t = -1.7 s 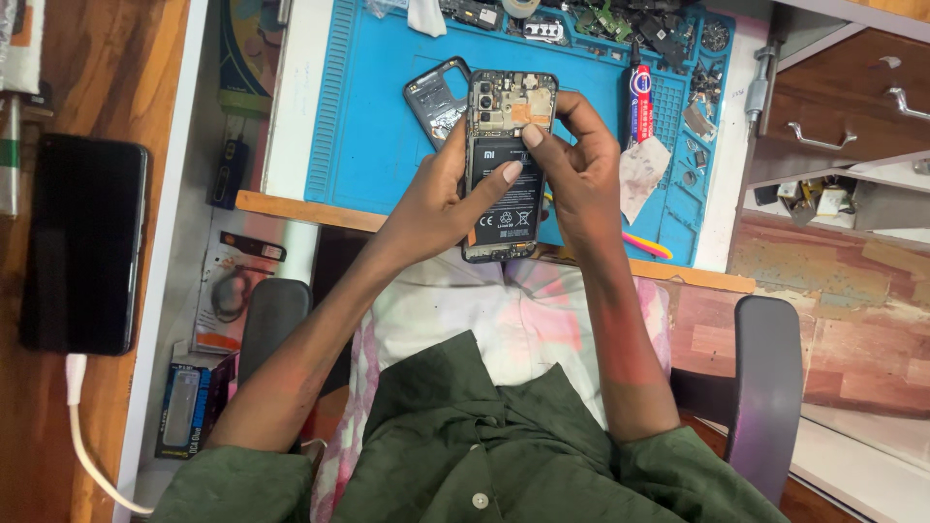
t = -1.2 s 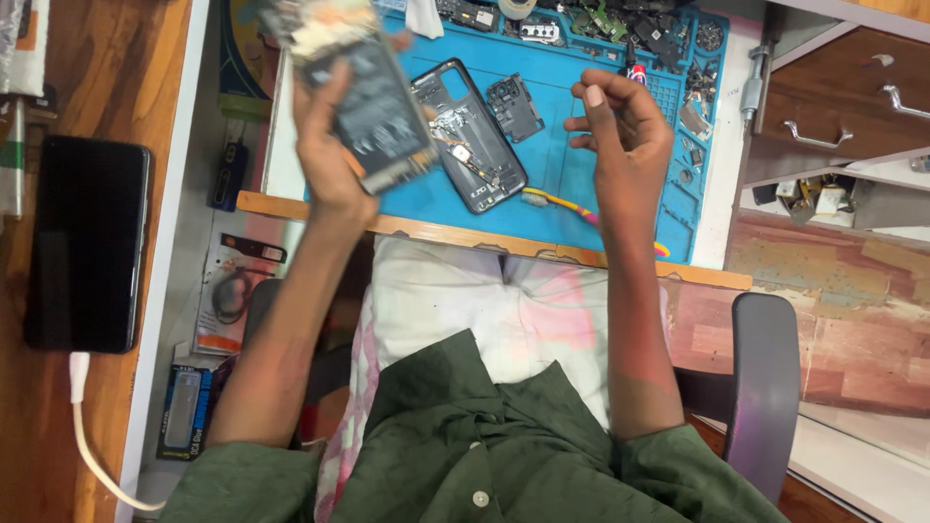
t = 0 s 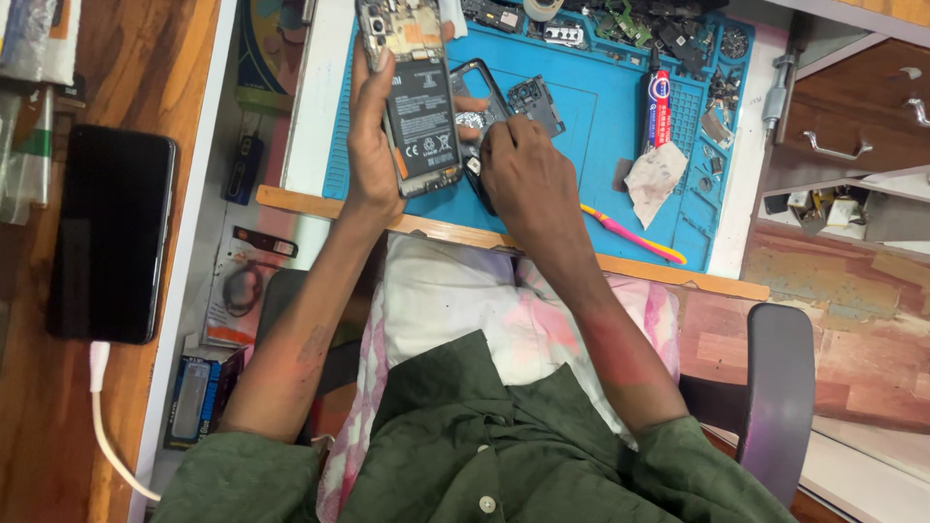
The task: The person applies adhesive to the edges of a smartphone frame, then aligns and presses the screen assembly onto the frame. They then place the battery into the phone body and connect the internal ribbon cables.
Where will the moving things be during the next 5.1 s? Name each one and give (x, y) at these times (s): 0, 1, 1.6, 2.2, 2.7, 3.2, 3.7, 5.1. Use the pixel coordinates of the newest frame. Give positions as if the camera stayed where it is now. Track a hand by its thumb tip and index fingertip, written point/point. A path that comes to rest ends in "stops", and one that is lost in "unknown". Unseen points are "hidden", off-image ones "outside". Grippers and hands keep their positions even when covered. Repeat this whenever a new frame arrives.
opened smartphone body with battery: (416, 90) (500, 166) (497, 161) (489, 157) (487, 158) (483, 160) (432, 126) (491, 171)
black motherboard cover with camera lens: (535, 108) (535, 108) (535, 108) (535, 108) (535, 108) (535, 108) (533, 111) (505, 97)
left hand: (380, 60)/(403, 9) (449, 115)/(503, 79) (451, 121)/(509, 59) (448, 122)/(489, 65) (456, 126)/(486, 68) (465, 137)/(484, 64) (354, 76)/(419, 28) (432, 108)/(495, 80)
right hand: (489, 151)/(500, 149) (502, 141)/(514, 113) (503, 141)/(516, 125) (495, 156)/(503, 128) (497, 156)/(505, 130) (492, 164)/(496, 132) (529, 123)/(556, 90) (520, 150)/(539, 107)

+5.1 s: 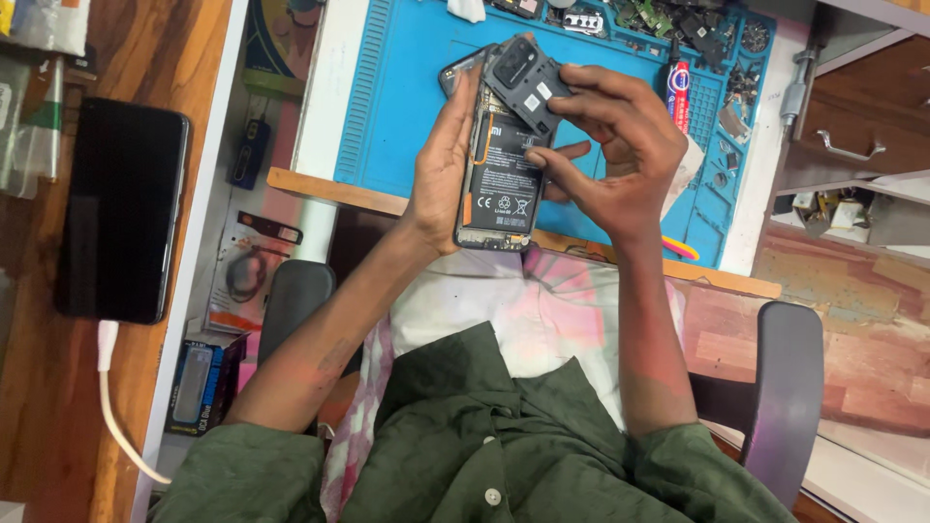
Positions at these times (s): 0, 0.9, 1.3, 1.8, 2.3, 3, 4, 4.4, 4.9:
opened smartphone body with battery: (507, 160) (514, 160) (526, 167) (538, 169) (551, 186) (548, 182) (529, 172) (516, 169) (431, 102)
black motherboard cover with camera lens: (527, 83) (534, 97) (541, 107) (556, 118) (571, 136) (568, 129) (540, 111) (527, 107) (420, 28)
left hand: (450, 91)/(516, 64) (492, 94)/(537, 56) (505, 105)/(535, 64) (521, 127)/(532, 86) (537, 153)/(544, 112) (533, 152)/(539, 118) (506, 114)/(528, 76) (522, 125)/(516, 75) (402, 34)/(430, 23)
right hand: (539, 139)/(563, 95) (550, 143)/(559, 70) (575, 105)/(557, 89) (583, 114)/(570, 114) (557, 125)/(585, 132) (552, 115)/(573, 106) (588, 94)/(548, 80) (570, 120)/(548, 80) (604, 83)/(591, 50)

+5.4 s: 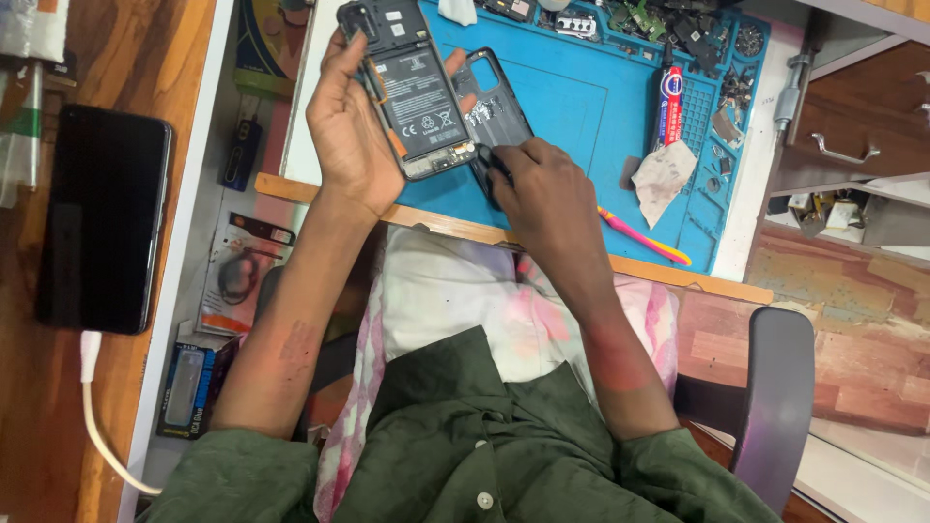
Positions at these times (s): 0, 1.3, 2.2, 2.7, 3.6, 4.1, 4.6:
opened smartphone body with battery: (408, 84) (472, 91) (474, 78) (470, 81) (471, 65) (371, 71) (420, 101)
black phone back cover: (493, 119) (493, 119) (493, 119) (493, 119) (493, 119) (486, 127) (506, 100)
black motherboard cover with camera lens: (384, 23) (465, 21) (441, 6) (433, 10) outside (321, 6) (383, 38)
small black loudspeaker module: (488, 163) (487, 181) (515, 158) (513, 157) (515, 145) (428, 144) (468, 176)
left hand: (354, 45)/(382, 18) (469, 168)/outside (505, 171)/(454, 19) (505, 164)/(464, 16) (497, 162)/(372, 4) (274, 45)/outside (336, 63)/(369, 4)
right hand: (497, 171)/(500, 152) (501, 178)/(515, 129) (545, 141)/(521, 133) (532, 154)/(517, 125) (538, 129)/(513, 115) (518, 142)/(536, 108) (557, 121)/(544, 114)

